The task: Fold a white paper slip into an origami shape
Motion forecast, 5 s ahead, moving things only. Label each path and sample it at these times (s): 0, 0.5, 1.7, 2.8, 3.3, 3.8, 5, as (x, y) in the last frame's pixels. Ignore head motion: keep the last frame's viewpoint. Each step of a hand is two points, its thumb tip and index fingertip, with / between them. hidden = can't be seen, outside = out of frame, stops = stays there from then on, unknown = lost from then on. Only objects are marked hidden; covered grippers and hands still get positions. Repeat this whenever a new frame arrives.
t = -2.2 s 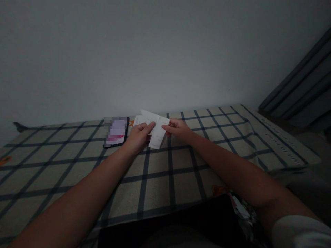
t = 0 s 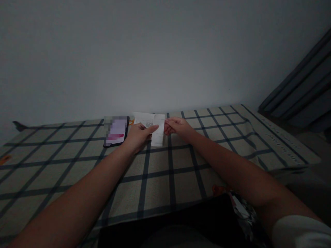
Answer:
white printed paper slip: (156, 127) (155, 124) (160, 137) (162, 141) (161, 141) (167, 147) (164, 153)
left hand: (159, 127)/(158, 127) (160, 128)/(159, 127) (159, 125)/(154, 129) (162, 130)/(158, 132) (160, 128)/(158, 128) (161, 125)/(161, 133) (163, 132)/(158, 135)
right hand: (163, 120)/(164, 126) (162, 128)/(164, 127) (164, 125)/(165, 128) (165, 126)/(164, 126) (165, 129)/(162, 126) (164, 132)/(165, 133) (163, 133)/(164, 133)

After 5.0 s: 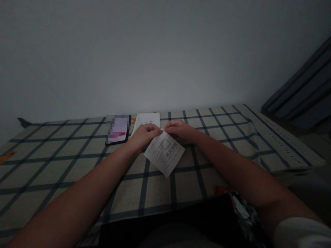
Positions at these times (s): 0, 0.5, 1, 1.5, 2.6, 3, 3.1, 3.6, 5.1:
white printed paper slip: (165, 152) (165, 154) (166, 154) (166, 155) (168, 139) (162, 138) (162, 138) (163, 138) (165, 138)
left hand: (165, 131)/(160, 134) (164, 132)/(158, 135) (163, 131)/(159, 133) (163, 132)/(160, 133) (157, 128)/(159, 127) (161, 129)/(162, 127) (162, 127)/(161, 127) (162, 126)/(160, 126) (163, 128)/(161, 129)
right hand: (165, 131)/(165, 132) (165, 132)/(165, 134) (163, 132)/(165, 133) (164, 133)/(165, 135) (165, 130)/(167, 131) (166, 126)/(168, 126) (166, 126)/(168, 126) (166, 127)/(169, 129) (167, 125)/(169, 128)

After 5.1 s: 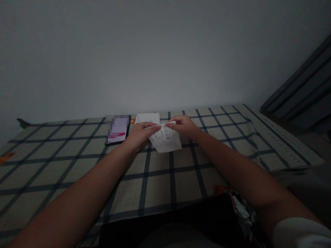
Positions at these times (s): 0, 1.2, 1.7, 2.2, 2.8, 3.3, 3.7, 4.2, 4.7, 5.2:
white printed paper slip: (165, 138) (167, 140) (167, 136) (170, 136) (177, 123) (169, 134) (171, 141) (175, 141) (174, 144) (161, 132)
left hand: (163, 128)/(161, 129) (163, 132)/(162, 133) (161, 130)/(160, 131) (160, 130)/(159, 131) (149, 122)/(149, 124) (158, 125)/(153, 129) (162, 129)/(158, 134) (164, 129)/(163, 131) (162, 130)/(161, 131) (148, 120)/(147, 122)
right hand: (166, 125)/(169, 128) (168, 133)/(167, 132) (171, 126)/(170, 124) (170, 125)/(171, 127) (179, 114)/(180, 117) (174, 120)/(176, 123) (165, 127)/(164, 126) (167, 130)/(165, 130) (168, 131)/(167, 131) (175, 126)/(176, 127)

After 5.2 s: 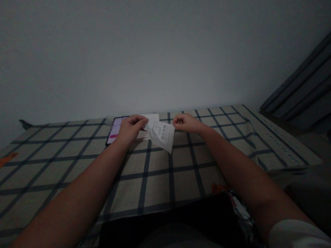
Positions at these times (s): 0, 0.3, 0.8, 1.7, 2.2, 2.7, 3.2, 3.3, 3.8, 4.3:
white printed paper slip: (160, 133) (153, 120) (164, 121) (164, 131) (163, 134) (161, 132) (161, 133) (162, 131) (160, 138) (161, 145)
left hand: (148, 121)/(146, 122) (137, 115)/(136, 118) (158, 132)/(161, 125) (160, 128)/(157, 118) (159, 129)/(159, 129) (156, 125)/(155, 126) (157, 125)/(155, 127) (156, 126)/(156, 126) (156, 129)/(158, 128) (159, 132)/(161, 134)
right hand: (174, 127)/(174, 127) (173, 120)/(173, 123) (166, 122)/(166, 125) (167, 121)/(166, 120) (166, 125)/(163, 123) (166, 123)/(165, 120) (166, 124)/(166, 126) (168, 121)/(169, 125) (167, 129)/(169, 129) (166, 131)/(164, 130)

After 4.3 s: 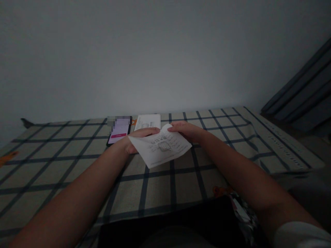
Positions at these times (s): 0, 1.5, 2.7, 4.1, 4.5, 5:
white printed paper slip: (162, 146) (158, 135) (160, 141) (162, 141) stops
left hand: (161, 133)/(163, 135) (159, 124)/(158, 124) (160, 129)/(161, 128) (162, 131)/(162, 131) stops

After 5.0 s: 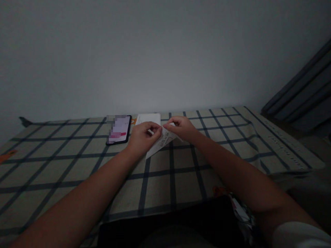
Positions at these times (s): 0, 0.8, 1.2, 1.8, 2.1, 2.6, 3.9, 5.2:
white printed paper slip: (163, 139) (164, 141) (162, 138) (163, 138) (161, 138) (161, 137) (162, 122) (159, 127)
left hand: (161, 130)/(160, 130) (165, 131)/(163, 135) (163, 130)/(161, 134) (164, 130)/(161, 135) (162, 128)/(159, 133) (163, 129)/(162, 130) (160, 125)/(160, 122) (162, 125)/(159, 118)
right hand: (164, 126)/(167, 129) (163, 127)/(166, 129) (164, 126)/(171, 130) (165, 122)/(171, 127) (163, 127)/(168, 129) (165, 127)/(168, 130) (169, 119)/(171, 122) (164, 124)/(162, 123)

